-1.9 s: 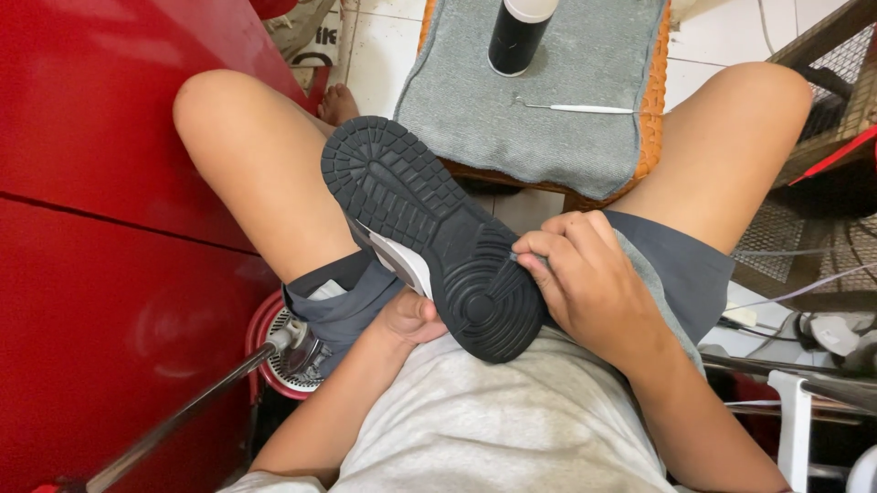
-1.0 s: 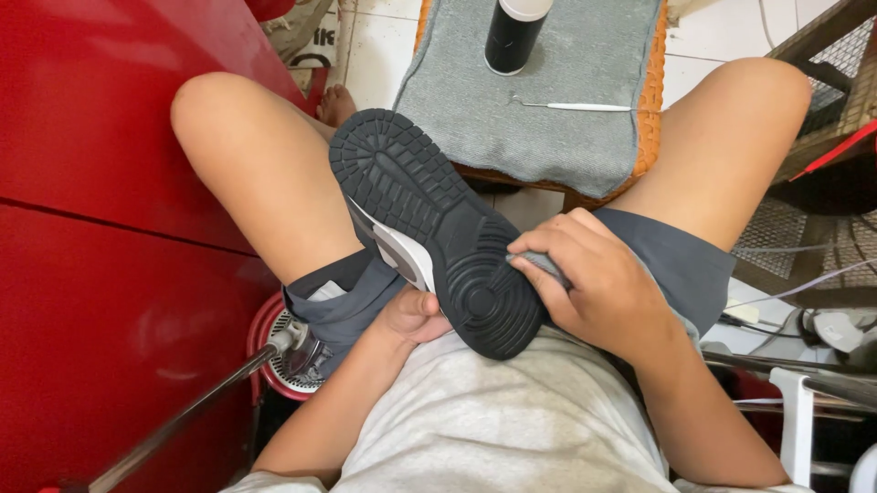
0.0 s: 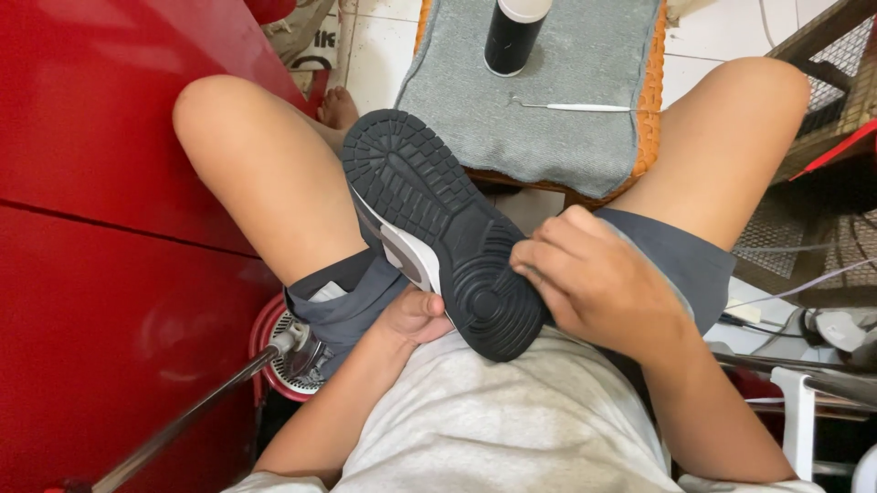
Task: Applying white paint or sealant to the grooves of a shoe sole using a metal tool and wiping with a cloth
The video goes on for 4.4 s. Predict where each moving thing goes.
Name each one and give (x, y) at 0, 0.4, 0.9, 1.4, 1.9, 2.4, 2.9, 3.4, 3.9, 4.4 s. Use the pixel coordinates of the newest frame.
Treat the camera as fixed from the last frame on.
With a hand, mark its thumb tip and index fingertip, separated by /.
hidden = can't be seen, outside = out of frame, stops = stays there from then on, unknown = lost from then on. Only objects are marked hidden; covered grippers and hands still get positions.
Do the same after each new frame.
grey wiping cloth: (655, 279) (638, 288) (650, 281) (661, 278) (651, 289) (660, 278) (606, 275) (612, 281) (638, 287) (647, 281)
right hand: (512, 275)/(503, 268) (501, 292)/(489, 285) (509, 285)/(496, 278) (521, 268)/(513, 265) (512, 286)/(499, 283) (521, 274)/(511, 269) (564, 239)/(560, 238) (533, 255)/(527, 253) (504, 294)/(496, 287) (509, 291)/(501, 281)

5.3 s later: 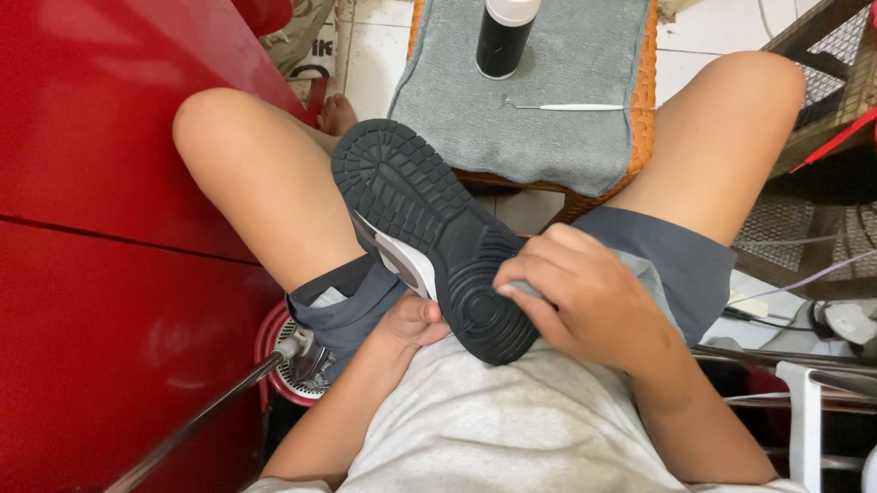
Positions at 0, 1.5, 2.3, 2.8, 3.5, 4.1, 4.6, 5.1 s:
grey wiping cloth: (641, 281) (679, 290) (757, 244) (717, 218) stops
thin metal pick tool: (581, 107) (581, 107) (581, 107) (581, 107) (563, 262) (580, 275) stops
left hand: (446, 312)/(476, 270) (400, 285)/(430, 260) (387, 289)/(421, 268) (406, 285)/(446, 268) (416, 294)/(463, 280) stops
right hand: (502, 289)/(496, 281) (683, 148)/(698, 111) (720, 165)/(708, 131) (555, 131)/(548, 95) (542, 276)/(521, 278) (541, 294)/(508, 289) (542, 291)/(511, 288) (552, 283)/(516, 280)

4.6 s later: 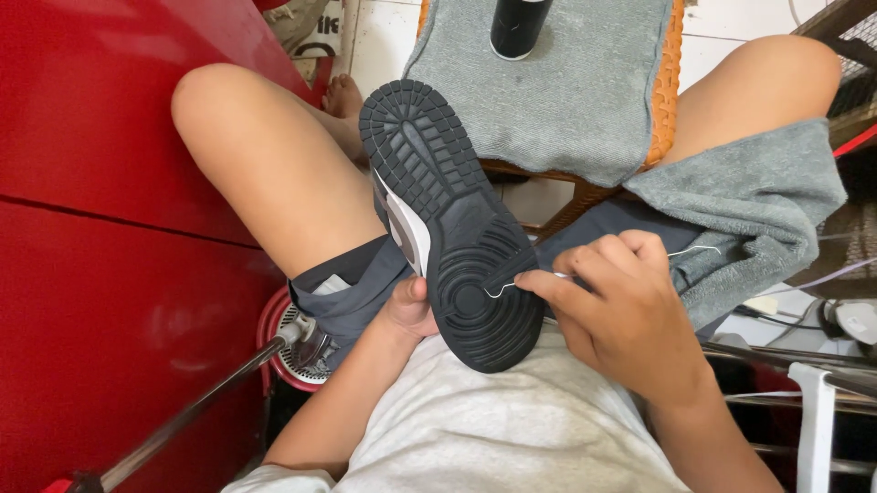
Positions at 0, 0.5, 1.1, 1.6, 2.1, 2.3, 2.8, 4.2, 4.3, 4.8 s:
thin metal pick tool: (603, 270) (608, 266) (601, 266) (594, 268) (606, 263) (597, 266) (613, 259) (607, 266) (610, 262) (629, 258)
right hand: (553, 284)/(521, 279) (564, 276)/(527, 271) (560, 277)/(524, 274) (553, 278)/(521, 276) (565, 271)/(534, 269) (552, 279)/(522, 274) (570, 268)/(540, 265) (563, 275)/(534, 274) (566, 270)/(539, 271) (571, 266)/(549, 265)

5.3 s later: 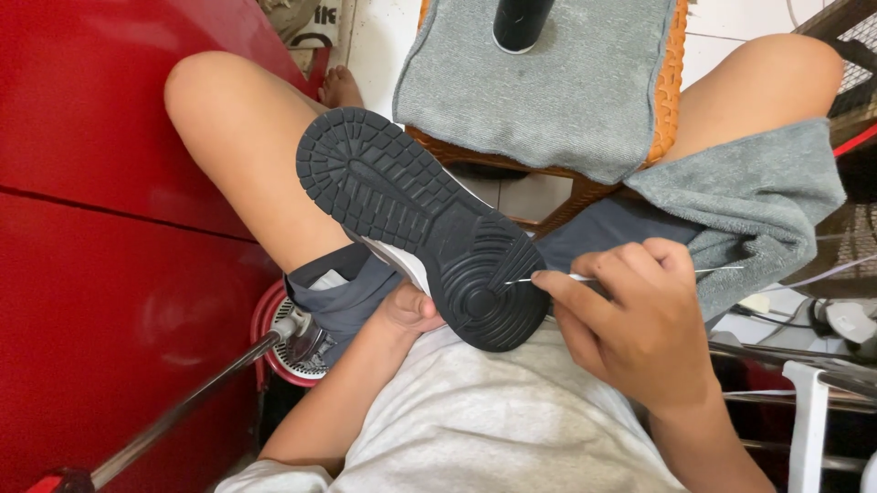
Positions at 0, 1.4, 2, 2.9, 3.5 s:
thin metal pick tool: (623, 275) (629, 268) (646, 156) (583, 86) (583, 86)
black bottle with white cap: (522, 14) (522, 14) (522, 14) outside (565, 277)
right hand: (565, 277)/(541, 276) (560, 277)/(535, 276) (604, 162)/(576, 148) outside (539, 256)/(551, 242)

